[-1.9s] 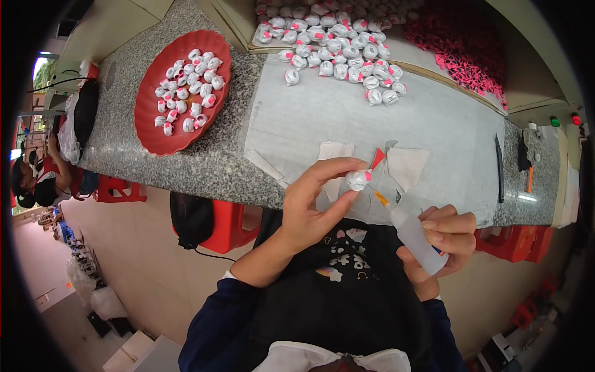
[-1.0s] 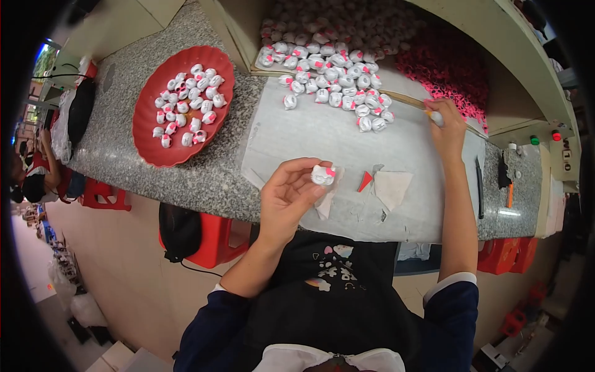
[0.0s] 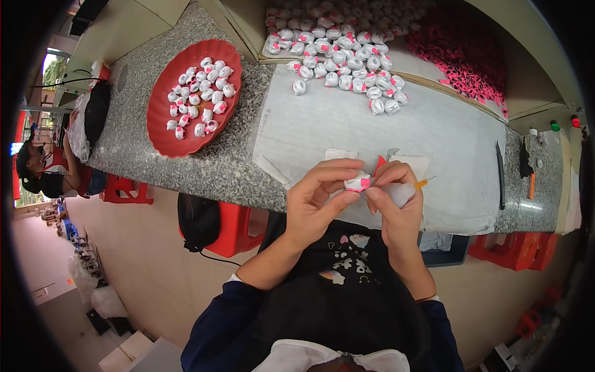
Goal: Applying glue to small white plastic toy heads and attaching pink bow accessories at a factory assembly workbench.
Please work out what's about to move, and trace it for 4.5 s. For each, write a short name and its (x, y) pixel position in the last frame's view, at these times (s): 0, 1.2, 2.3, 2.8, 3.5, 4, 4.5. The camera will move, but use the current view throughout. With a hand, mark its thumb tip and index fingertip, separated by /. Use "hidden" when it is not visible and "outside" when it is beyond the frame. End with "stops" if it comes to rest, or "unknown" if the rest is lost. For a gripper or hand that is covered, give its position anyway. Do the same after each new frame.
translucent glue bottle with orange nozzle: (402, 193) (405, 208) (451, 185) (421, 245) (411, 251) stops
white plastic toy head: (357, 181) (370, 203) hidden hidden hidden hidden hidden
white plastic toy head: (299, 87) (299, 87) (349, 158) (364, 181) (363, 184) stops
small pink bow accessory: (363, 189) (372, 210) hidden hidden hidden hidden hidden
left hand: (357, 198)/(352, 173) (362, 215)/(367, 193) (348, 167)/(355, 149) (361, 195)/(360, 163) (361, 199)/(360, 166) (363, 203)/(366, 171) (364, 203)/(368, 177)
right hand: (369, 191)/(381, 183) (374, 211)/(379, 192) (442, 196)/(452, 175) (397, 264)/(435, 243) (379, 265)/(420, 251) (384, 264)/(424, 251) (383, 264)/(423, 245)

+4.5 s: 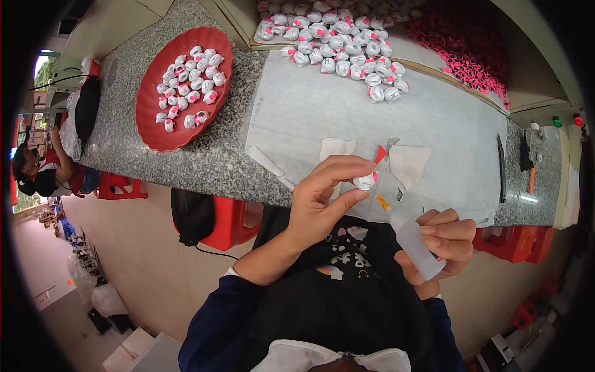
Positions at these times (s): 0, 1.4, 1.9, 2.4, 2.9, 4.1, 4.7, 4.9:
translucent glue bottle with orange nozzle: (416, 245) (419, 188) (411, 184) (399, 192) (401, 193) (427, 184) (462, 193) (443, 233)
white plastic toy head: (365, 179) (351, 167) (361, 179) (366, 189) (367, 184) (180, 128) stops
white plastic toy head: (376, 94) (376, 94) (376, 94) (376, 94) (376, 94) (378, 94) (354, 159) (354, 172)
small pink bow accessory: hidden (375, 191) (364, 186) (366, 196) (367, 192) hidden hidden hidden
left hand: (363, 197)/(368, 169) (351, 184)/(348, 152) (357, 193)/(359, 169) (355, 201)/(360, 178) (354, 196)/(361, 172) (380, 106)/(371, 86) (355, 172)/(352, 146) (353, 185)/(350, 153)
right hand: (384, 263)/(427, 244) (385, 189)/(392, 184) (376, 187)/(384, 183) (365, 204)/(372, 179) (369, 197)/(371, 175) (419, 195)/(429, 166) (455, 198)/(470, 182) (428, 247)/(455, 218)

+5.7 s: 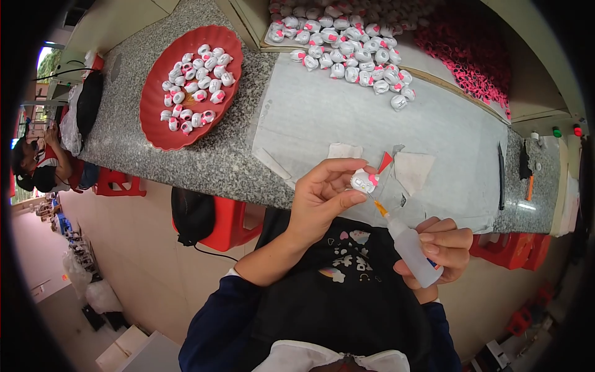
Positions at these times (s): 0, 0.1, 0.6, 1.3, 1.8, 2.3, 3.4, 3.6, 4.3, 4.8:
translucent glue bottle with orange nozzle: (414, 252) (415, 251) (414, 249) (442, 209) (464, 82) (444, 181) (406, 202) (408, 198) (380, 180) (430, 189)
white plastic toy head: (363, 181) (364, 182) (367, 185) (343, 165) (326, 156) (353, 168) (368, 198) (372, 190) (333, 173) (184, 116)
small pink bow accessory: hidden hidden hidden hidden hidden (404, 171) (370, 206) (373, 197) (338, 178) hidden
left hand: (363, 196)/(361, 163) (362, 197)/(360, 163) (367, 203)/(366, 168) (344, 184)/(337, 147) (330, 172)/(321, 138) (354, 185)/(349, 151) (358, 206)/(365, 184) (361, 203)/(370, 178) (328, 185)/(330, 167) (393, 114)/(401, 104)
right hand: (386, 269)/(430, 252) (385, 267)/(430, 250) (385, 267)/(426, 250) (429, 216)/(454, 201) (462, 85)/(470, 80) (412, 170)/(418, 167) (369, 207)/(375, 182) (375, 199)/(378, 178) (347, 187)/(349, 155) (427, 194)/(433, 174)

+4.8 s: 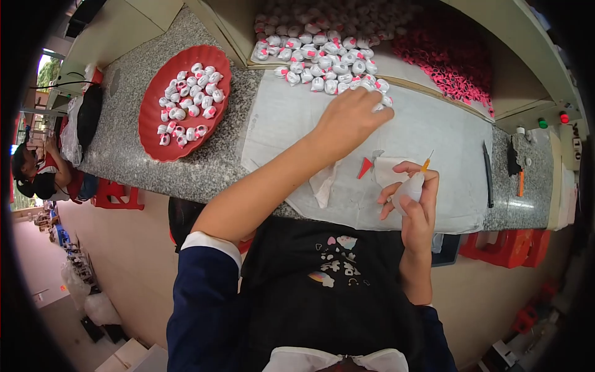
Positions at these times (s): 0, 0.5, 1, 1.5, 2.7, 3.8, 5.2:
translucent glue bottle with orange nozzle: (410, 190) (424, 188) (411, 233) (393, 244) (398, 239) (427, 160) (385, 196)
white plastic toy head: (377, 109) (369, 133) (347, 176) (348, 183) (350, 184) (333, 165) (352, 190)
small pink bow accessory: hidden hidden hidden hidden hidden (392, 155) (354, 198)
left hand: (372, 121)/(379, 112) (364, 143)/(370, 126) (346, 190)/(345, 160) (349, 198)/(347, 168) (350, 201)/(353, 175) (334, 181)/(330, 151) (343, 202)/(351, 177)
right hand: (406, 195)/(412, 175) (422, 196)/(429, 173) (387, 243)/(427, 226) (366, 264)/(407, 245) (373, 257)/(411, 238) (398, 154)/(402, 151) (356, 200)/(360, 181)

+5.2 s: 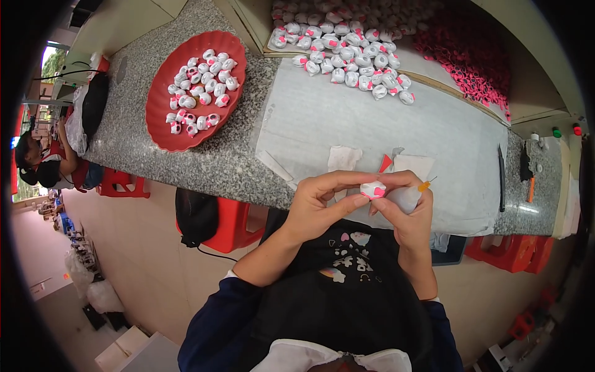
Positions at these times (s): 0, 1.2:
translucent glue bottle with orange nozzle: (405, 197) (435, 201)
left hand: (362, 201)/(371, 176) (400, 100)/(416, 96)
right hand: (375, 199)/(380, 180) (431, 210)/(440, 175)

